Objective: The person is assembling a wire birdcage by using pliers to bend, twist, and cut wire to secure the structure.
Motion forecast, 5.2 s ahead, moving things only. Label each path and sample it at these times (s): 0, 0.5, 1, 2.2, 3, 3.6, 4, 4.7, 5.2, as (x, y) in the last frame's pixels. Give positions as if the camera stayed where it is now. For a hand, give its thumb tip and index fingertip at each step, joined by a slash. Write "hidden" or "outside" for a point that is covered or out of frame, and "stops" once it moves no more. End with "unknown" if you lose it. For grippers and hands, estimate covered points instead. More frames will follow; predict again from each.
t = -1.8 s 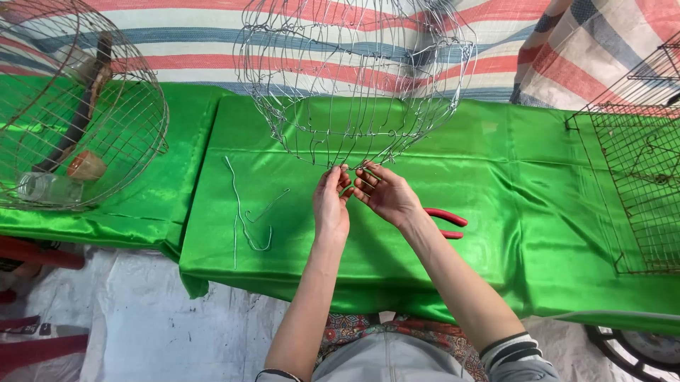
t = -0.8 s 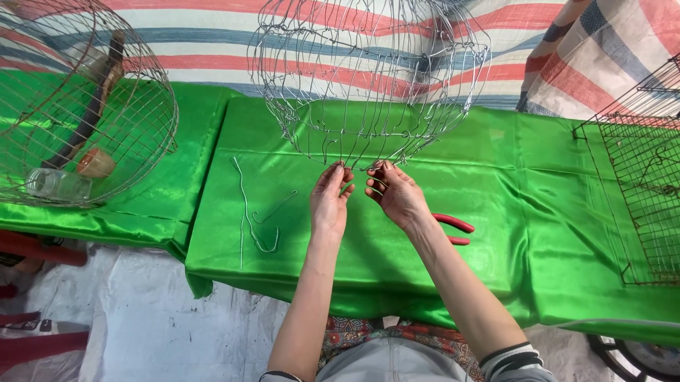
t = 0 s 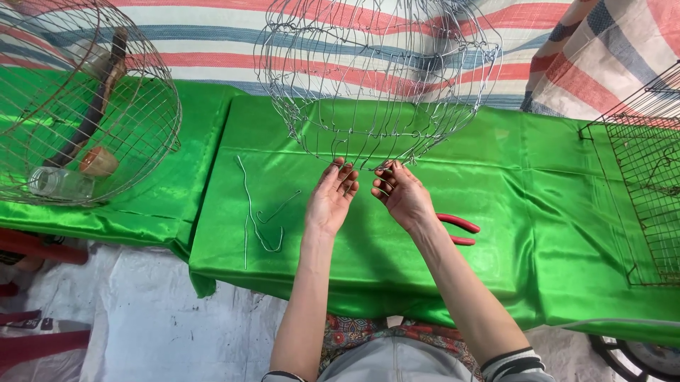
left hand: (335, 169)/(339, 160) (356, 173)/(355, 164) (368, 177)/(365, 169) (367, 173)/(367, 167) stops
right hand: (395, 162)/(386, 163) (393, 162)/(385, 163) (392, 166)/(385, 167) (389, 167)/(383, 163) (394, 167)/(392, 161) (414, 179)/(410, 177) (412, 145)/(421, 134) (410, 141)/(406, 126) (404, 136)/(414, 125)

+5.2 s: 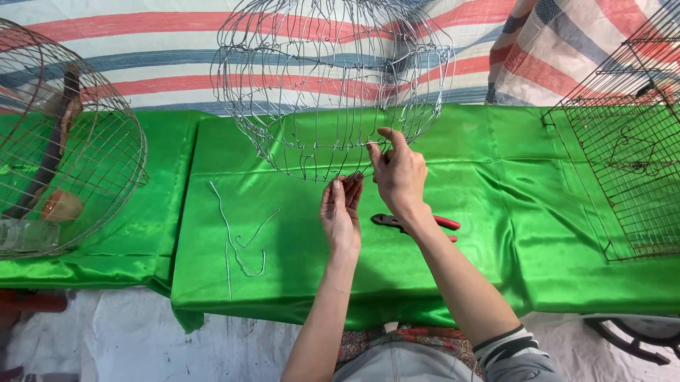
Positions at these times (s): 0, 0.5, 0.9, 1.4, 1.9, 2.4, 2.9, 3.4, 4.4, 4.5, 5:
left hand: (337, 183)/(342, 178) (335, 182)/(341, 178) (333, 181)/(338, 177) (333, 184)/(339, 180) (331, 184)/(337, 180) (333, 181)/(337, 177) (335, 181)/(338, 177) (331, 182)/(334, 178) (342, 185)/(338, 176) (345, 184)/(342, 175) (365, 189)/(365, 186)
right hand: (372, 145)/(381, 133) (376, 146)/(381, 133) (373, 145)/(373, 136) (377, 147)/(372, 142) (360, 159)/(374, 135) (360, 187)/(355, 181) (352, 179)/(353, 178) (352, 180)/(349, 174) (360, 176)/(356, 174) stops

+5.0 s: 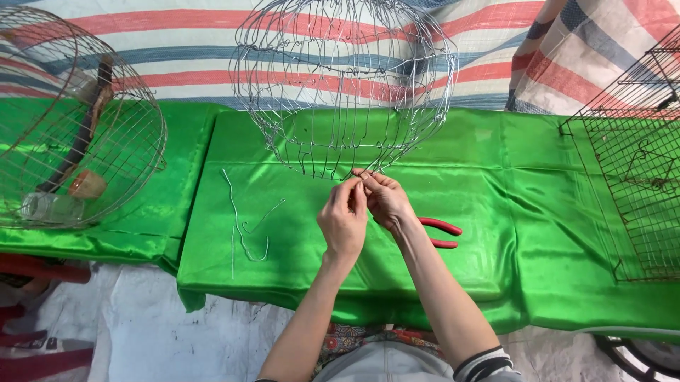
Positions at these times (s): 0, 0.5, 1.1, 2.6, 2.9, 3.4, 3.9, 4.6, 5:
left hand: (360, 185)/(360, 182) (369, 181)/(364, 181) (351, 196)/(348, 195) (359, 173)/(353, 172) stops
right hand: (361, 176)/(358, 172) (362, 180)/(362, 182) (364, 174)/(359, 177) (370, 177)/(367, 163) (366, 167)/(358, 154) (365, 167)/(354, 155) (363, 168)/(353, 165) (364, 164)/(354, 156) (364, 166)/(353, 157)

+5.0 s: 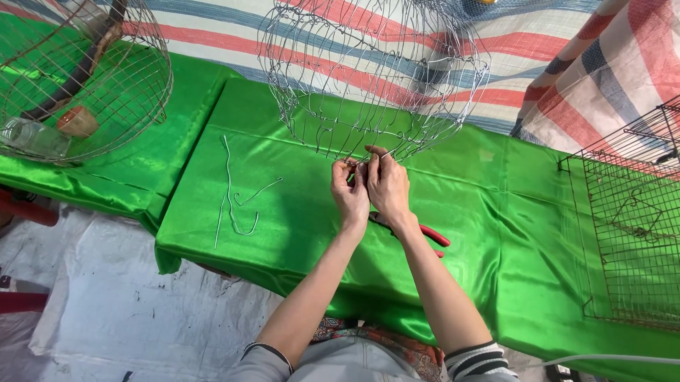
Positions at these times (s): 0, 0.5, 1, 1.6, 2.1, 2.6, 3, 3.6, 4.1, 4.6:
right hand: (373, 158)/(363, 147) (372, 161)/(367, 146) (396, 161)/(399, 152) (388, 150)/(382, 144) (386, 147)/(380, 154) (381, 151)/(381, 147) (392, 178)/(390, 164) (372, 167)/(367, 165) (374, 170)/(369, 168) (414, 255)/(420, 227)

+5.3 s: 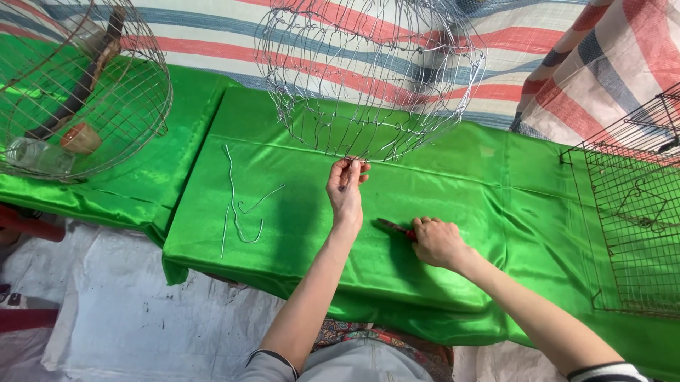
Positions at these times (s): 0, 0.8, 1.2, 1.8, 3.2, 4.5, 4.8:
red-handled pliers: (412, 235) (396, 180) (394, 178) (391, 176) (388, 180) (386, 185) (386, 185)
right hand: (416, 247)/(418, 232) (388, 187)/(389, 161) (382, 180)/(388, 167) (385, 179)/(383, 155) (387, 186)/(380, 163) (389, 195)/(382, 175) (388, 195)/(383, 175)

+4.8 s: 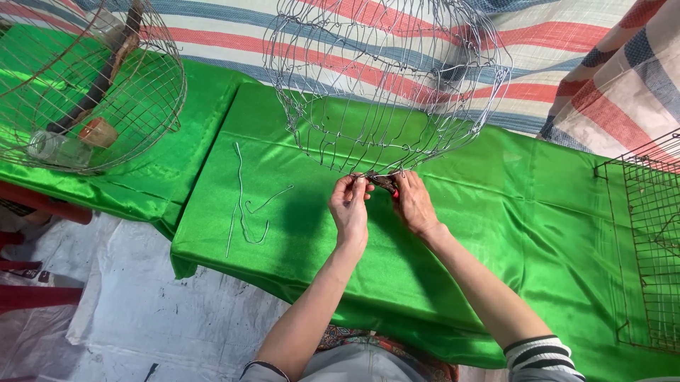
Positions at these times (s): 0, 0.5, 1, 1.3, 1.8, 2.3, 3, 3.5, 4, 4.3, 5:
silver wire birdcage frame: (387, 72) (387, 75) (379, 85) (376, 95) (378, 97) (368, 111) (364, 116) (358, 119) (362, 149) (365, 167) (373, 159)
red-handled pliers: (396, 193) (399, 201) (438, 226) (439, 235) (443, 242) (436, 244) (436, 244) (436, 244) (436, 244) (436, 244) (440, 240)
left hand: (363, 178)/(363, 177) (364, 181)/(363, 179) (361, 192)/(361, 189) (361, 201)/(358, 199) (360, 205)/(358, 202) (355, 225)/(355, 211) (310, 211)/(316, 203) (308, 214)/(313, 207) (283, 231)/(293, 222) (271, 233)/(273, 219) (309, 93)/(304, 66)
right hand: (399, 202)/(395, 181) (399, 206)/(395, 186) (433, 238)/(444, 220) (434, 246)/(445, 227) (427, 250)/(445, 223) (396, 20)/(432, 21) (393, 18)/(397, 48) (395, 17)/(389, 46) (390, 66)/(401, 91) (387, 97)/(398, 107) (461, 241)/(464, 230)

